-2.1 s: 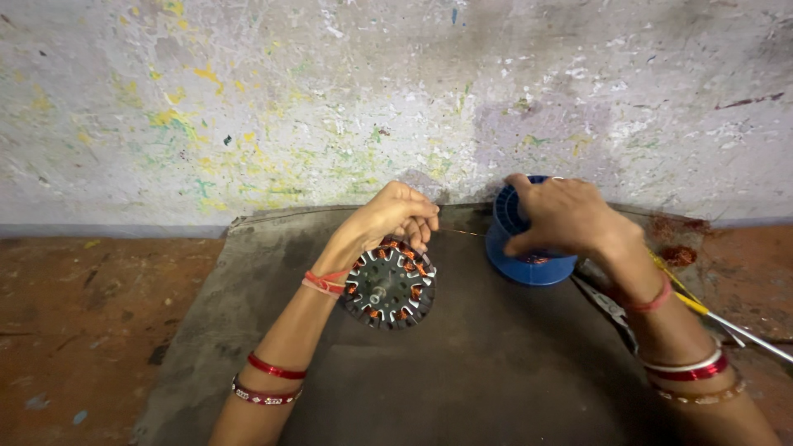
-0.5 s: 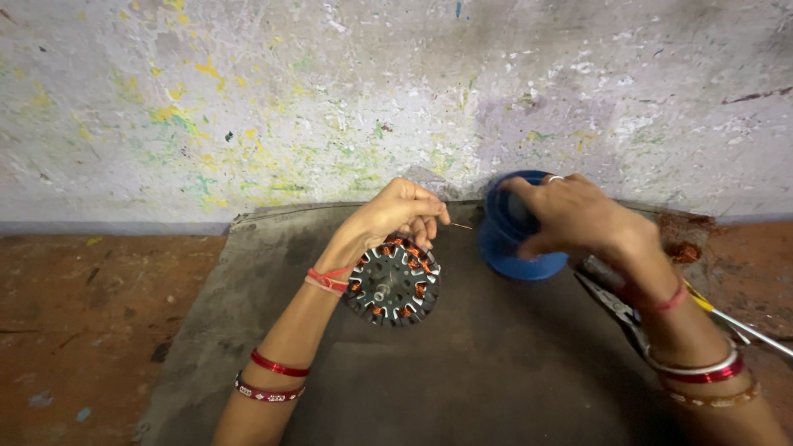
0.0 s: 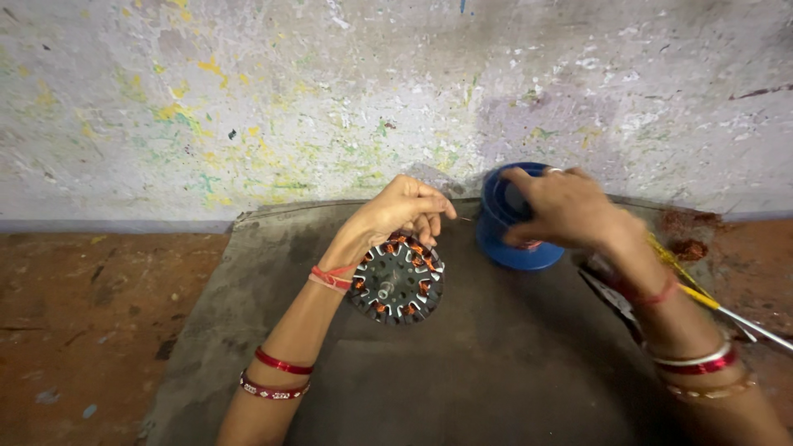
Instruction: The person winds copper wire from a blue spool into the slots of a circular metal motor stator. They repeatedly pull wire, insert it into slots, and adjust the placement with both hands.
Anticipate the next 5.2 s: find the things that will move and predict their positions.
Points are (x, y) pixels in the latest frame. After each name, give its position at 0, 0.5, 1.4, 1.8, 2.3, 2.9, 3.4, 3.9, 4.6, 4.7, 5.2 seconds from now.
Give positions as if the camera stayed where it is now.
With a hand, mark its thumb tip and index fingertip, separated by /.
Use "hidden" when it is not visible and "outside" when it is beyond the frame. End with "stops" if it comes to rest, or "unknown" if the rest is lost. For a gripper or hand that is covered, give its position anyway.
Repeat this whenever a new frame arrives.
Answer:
blue spool of copper wire: (520, 217) (544, 217) (548, 215) (547, 215) (549, 215) (547, 215) (554, 212) (554, 212) (539, 214) (540, 216) (528, 218)
thin copper wire strand: (465, 219) (465, 220) (467, 222) (463, 221) (475, 231) (491, 244) hidden hidden (474, 244) (478, 243) (484, 245)
left hand: (443, 204)/(449, 216) (451, 206)/(446, 224) (445, 219)/(443, 212) (445, 217)/(444, 211) (485, 267)/(494, 257) (472, 253)/(475, 246) (474, 260)/(472, 251) (465, 263)/(466, 253) (437, 243)/(450, 240) (440, 239)/(454, 241) (468, 250)/(462, 257)
right hand: (513, 244)/(505, 172) (521, 225)/(543, 186) (574, 244)/(541, 182) (559, 247)/(539, 184) (563, 247)/(539, 186) (561, 251)/(538, 182) (538, 240)/(518, 171) (496, 252)/(484, 251) (569, 230)/(534, 192) (557, 247)/(534, 192) (562, 243)/(522, 194)

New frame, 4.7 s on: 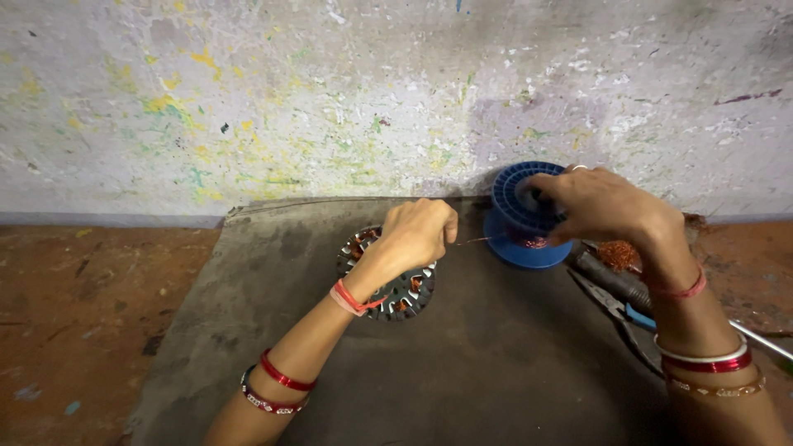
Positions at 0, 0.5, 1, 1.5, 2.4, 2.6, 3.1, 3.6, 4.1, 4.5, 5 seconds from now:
round metal motor stator: (387, 274) (387, 274) (403, 277) (390, 276) (390, 277) (390, 277) (390, 277) (391, 279) (388, 276) (389, 276) (394, 280)
left hand: (433, 237)/(447, 239) (460, 247)/(454, 254) (418, 266)/(443, 246) (391, 263)/(418, 240) (510, 394)/(554, 363) (528, 395)/(573, 364) outside (428, 243)/(403, 237) (420, 261)/(398, 241) (424, 260)/(399, 238) (426, 262)/(406, 242)
right hand: (548, 245)/(526, 191) (552, 242)/(514, 193) (507, 228)/(490, 180) (442, 262)/(443, 254) (446, 256)/(446, 249) (447, 259)/(444, 253) (441, 268)/(435, 256) (452, 274)/(464, 274) (473, 247)/(470, 221) (443, 268)/(434, 249) (450, 257)/(448, 257)

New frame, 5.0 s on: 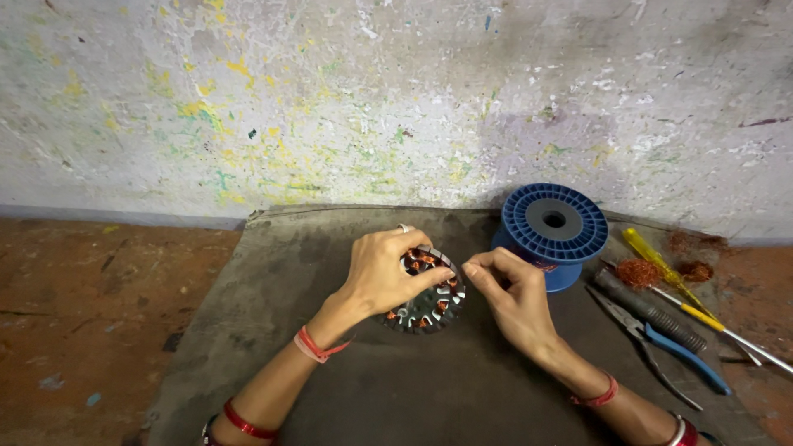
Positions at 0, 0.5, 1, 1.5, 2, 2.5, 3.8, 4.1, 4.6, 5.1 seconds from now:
left hand: (447, 272)/(426, 252) (426, 243)/(409, 244) (438, 253)/(415, 246) (446, 265)/(419, 252) (432, 252)/(411, 247) (444, 262)/(416, 250) (434, 249)/(410, 245) (432, 247)/(426, 231) (471, 304)/(464, 296) (489, 344)/(478, 340)
right hand: (470, 268)/(468, 269) (518, 238)/(507, 245) (473, 272)/(466, 258) (467, 267)/(467, 271) (475, 263)/(466, 261) (475, 265)/(473, 262) (504, 265)/(495, 267) (496, 276)/(494, 276) (553, 180)/(557, 176) (534, 246)/(539, 173)

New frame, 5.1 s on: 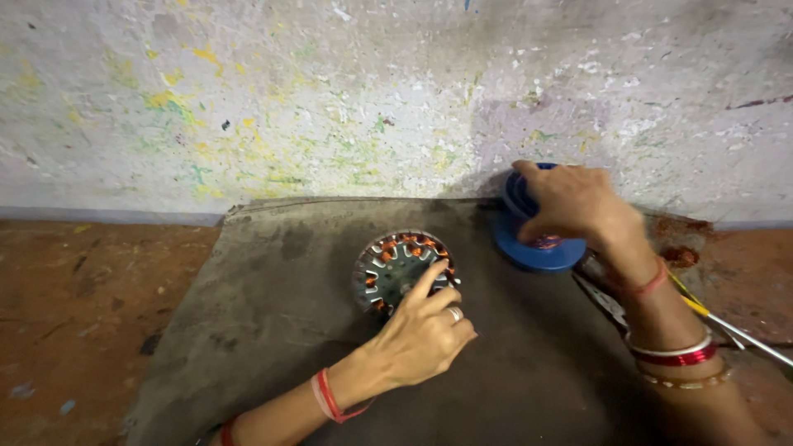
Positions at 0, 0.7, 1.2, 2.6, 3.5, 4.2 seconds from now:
blue spool of copper wire: (543, 218) (544, 220) (535, 219) (514, 225) (505, 230) (505, 227)
left hand: (473, 338)/(462, 334) (446, 317)/(430, 326) (444, 310)/(424, 325) (448, 309)/(432, 323) (462, 303)/(463, 296) (444, 304)/(469, 289)
right hand: (519, 236)/(523, 161) (524, 240)/(533, 172) (532, 241)/(532, 181) (514, 252)/(499, 182) (496, 259)/(491, 184) (521, 269)/(496, 187)

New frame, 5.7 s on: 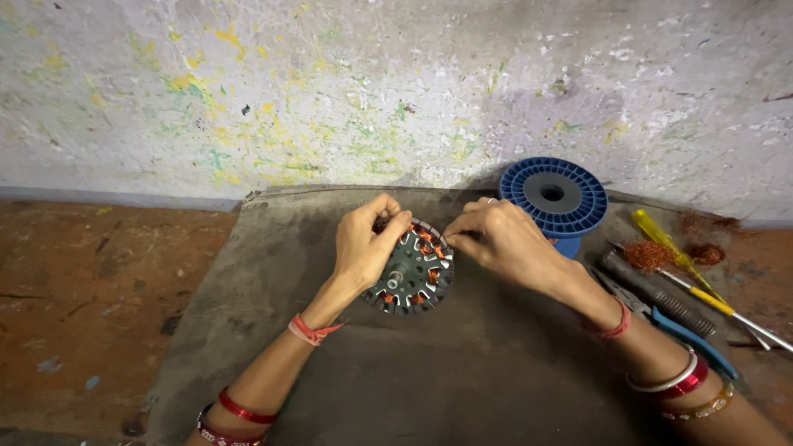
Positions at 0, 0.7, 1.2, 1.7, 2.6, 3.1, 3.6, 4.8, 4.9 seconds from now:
right hand: (452, 241)/(449, 231) (462, 261)/(462, 252) (486, 205)/(493, 199) (455, 247)/(445, 229) (453, 248)/(450, 247) (496, 187)/(503, 185) (452, 241)/(446, 226) (473, 229)/(458, 192) (458, 242)/(442, 214)

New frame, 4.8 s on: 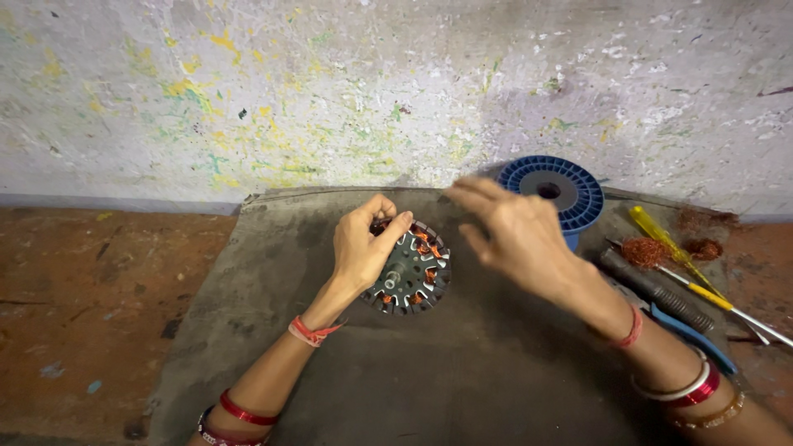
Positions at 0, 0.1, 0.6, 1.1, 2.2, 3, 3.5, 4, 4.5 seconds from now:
thin copper wire strand: hidden hidden hidden hidden (445, 223) (465, 230) hidden hidden hidden
left hand: (408, 213)/(390, 222) (407, 215)/(390, 223) (409, 213)/(391, 222) (407, 215)/(391, 226) (408, 214)/(392, 225) (459, 267)/(452, 245) (457, 261)/(449, 261) (324, 192)/(318, 227) (514, 257)/(522, 173)
right hand: (470, 228)/(454, 192) (455, 241)/(439, 214) (465, 258)/(466, 246) (501, 172)/(508, 174) (473, 194)/(479, 186) (526, 186)/(544, 172) (514, 192)/(529, 170) (520, 239)/(527, 242) (506, 191)/(501, 223)

